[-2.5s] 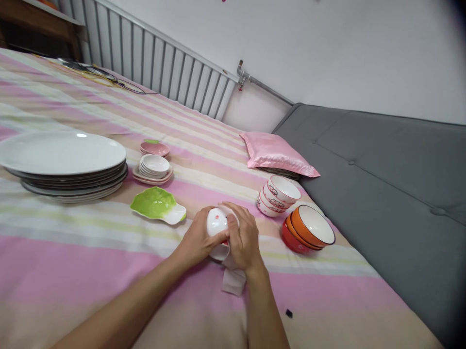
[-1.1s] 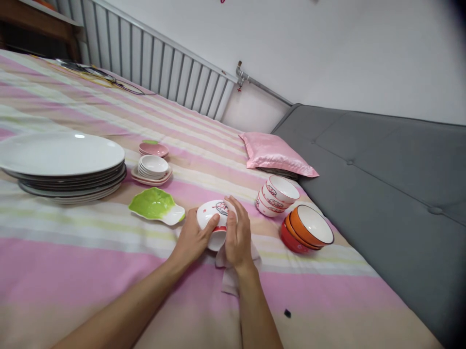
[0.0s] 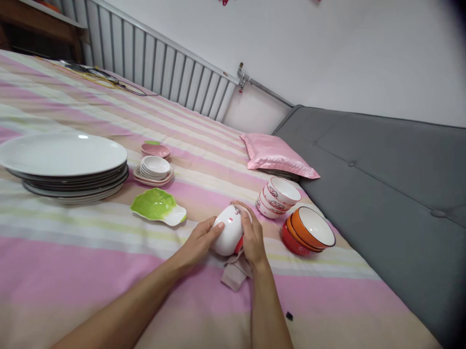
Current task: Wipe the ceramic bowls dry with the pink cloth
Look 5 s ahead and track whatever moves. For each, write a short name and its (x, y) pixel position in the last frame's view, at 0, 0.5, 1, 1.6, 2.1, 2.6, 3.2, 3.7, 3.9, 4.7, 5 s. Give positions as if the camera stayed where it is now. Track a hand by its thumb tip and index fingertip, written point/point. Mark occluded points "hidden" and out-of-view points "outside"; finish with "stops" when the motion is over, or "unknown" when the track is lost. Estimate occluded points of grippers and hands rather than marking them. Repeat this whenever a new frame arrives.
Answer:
white bowl with red pattern: (228, 231) (221, 234) (233, 233) (228, 231) (223, 233) (238, 230) (215, 237) (236, 230) (236, 231) (216, 236) (227, 232)
left hand: (226, 222)/(234, 222) (225, 223)/(232, 226) (231, 226)/(238, 228) (226, 221)/(234, 220) (224, 223)/(226, 227) (236, 250)/(237, 248) (224, 220)/(226, 224) (234, 252)/(237, 245) (236, 248)/(239, 244) (227, 226)/(227, 224) (233, 255)/(233, 246)
right hand: (246, 212)/(234, 202) (222, 220)/(210, 210) unknown

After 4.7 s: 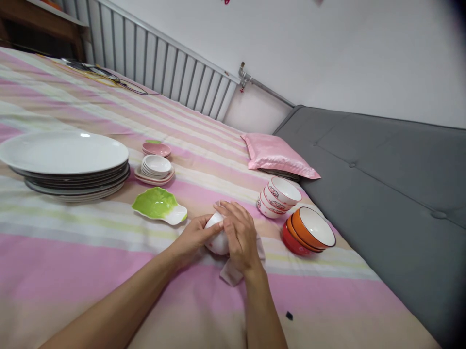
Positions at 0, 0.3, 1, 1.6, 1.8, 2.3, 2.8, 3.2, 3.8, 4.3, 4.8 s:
white bowl with red pattern: (218, 235) (228, 231) (227, 233) (216, 237) (221, 233) (223, 233) (153, 327) outside outside hidden hidden
pink cloth: (234, 267) (239, 259) (236, 266) (233, 268) (234, 265) (233, 271) (236, 287) outside (215, 345) outside outside
left hand: (228, 225)/(228, 223) (234, 254)/(234, 245) (234, 247)/(230, 247) (228, 232)/(226, 227) (230, 236)/(228, 231) (222, 228)/(222, 221) (127, 305)/(152, 277) outside unknown
right hand: (228, 219)/(215, 205) (251, 212)/(245, 196) (243, 211)/(234, 203) (224, 219)/(211, 209) (237, 212)/(226, 203) (245, 216)/(230, 219) (211, 292)/(205, 315) outside outside outside unknown

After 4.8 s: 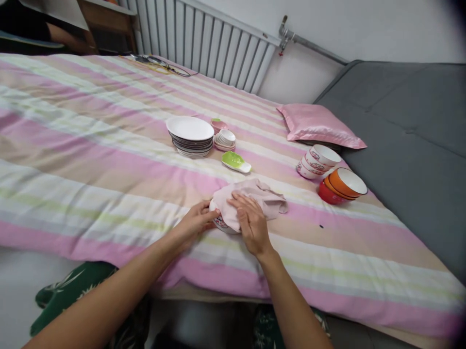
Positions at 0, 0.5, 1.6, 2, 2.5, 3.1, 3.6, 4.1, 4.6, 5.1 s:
white bowl with red pattern: (223, 213) (223, 212) (243, 220) (245, 219) (239, 214) stops
pink cloth: (249, 200) (255, 201) (265, 196) (268, 196) (269, 201) (269, 199) (270, 199) (272, 200) (265, 206) (266, 207)
left hand: (226, 211)/(225, 204) (228, 214)/(224, 201) (240, 239)/(235, 202) (238, 237)/(233, 201) (234, 226)/(230, 196) (235, 227)/(231, 197) (234, 226)/(229, 197) (235, 225)/(230, 196) (234, 224)/(229, 196) (233, 221)/(228, 197)
right hand: (238, 209)/(227, 199) (237, 211)/(237, 193) (266, 210)/(262, 196) (269, 204)/(260, 195) (259, 206)/(258, 191) (259, 206)/(257, 192) (258, 217)/(258, 192) (256, 214)/(257, 194) (269, 210)/(266, 210) (269, 212)/(266, 212)

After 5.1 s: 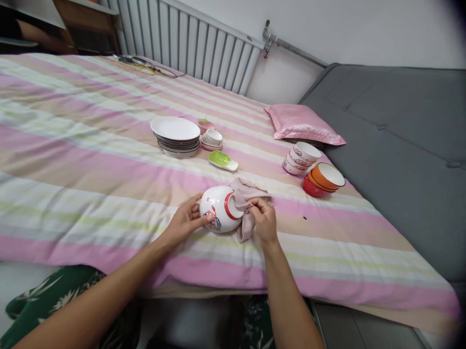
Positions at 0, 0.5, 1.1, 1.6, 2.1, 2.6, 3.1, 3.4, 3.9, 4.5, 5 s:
pink cloth: (248, 202) (266, 212) (285, 223) (273, 204) (287, 198) (285, 200) (287, 199) (285, 201) (269, 204) stops

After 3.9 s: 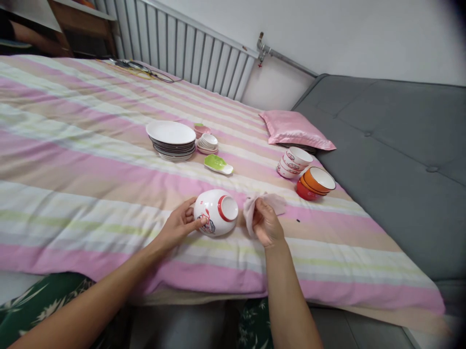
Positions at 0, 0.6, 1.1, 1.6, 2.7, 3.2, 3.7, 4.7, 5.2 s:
left hand: (209, 219)/(206, 198) (210, 222)/(207, 198) (211, 226)/(208, 197) (210, 226)/(207, 198) (210, 221)/(205, 198) (210, 221)/(206, 199) (210, 222)/(207, 198) (211, 223)/(206, 198) (215, 236)/(208, 201)
right hand: (257, 200)/(255, 202) (227, 210)/(227, 205) (236, 204)/(240, 204) (234, 218)/(239, 202) (241, 207)/(235, 205) (238, 221)/(232, 220) (236, 211)/(231, 206) (227, 217)/(231, 196) (238, 210)/(243, 197)

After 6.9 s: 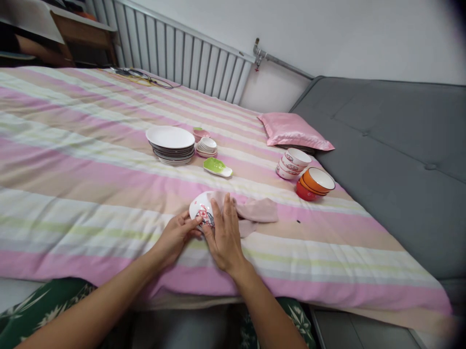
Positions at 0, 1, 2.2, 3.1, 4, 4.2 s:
white bowl with red pattern: (205, 211) (200, 204) (198, 208) (199, 219) (201, 229) (202, 233)
left hand: (205, 218)/(206, 213) (186, 208)/(190, 202) (190, 209)/(199, 202) (181, 204)/(199, 201) (189, 204)/(204, 204) (193, 206)/(207, 203)
right hand: (206, 226)/(213, 200) (205, 228)/(211, 204) (205, 226)/(208, 203) (213, 232)/(226, 209) (226, 214)/(224, 198) (225, 211)/(218, 200)

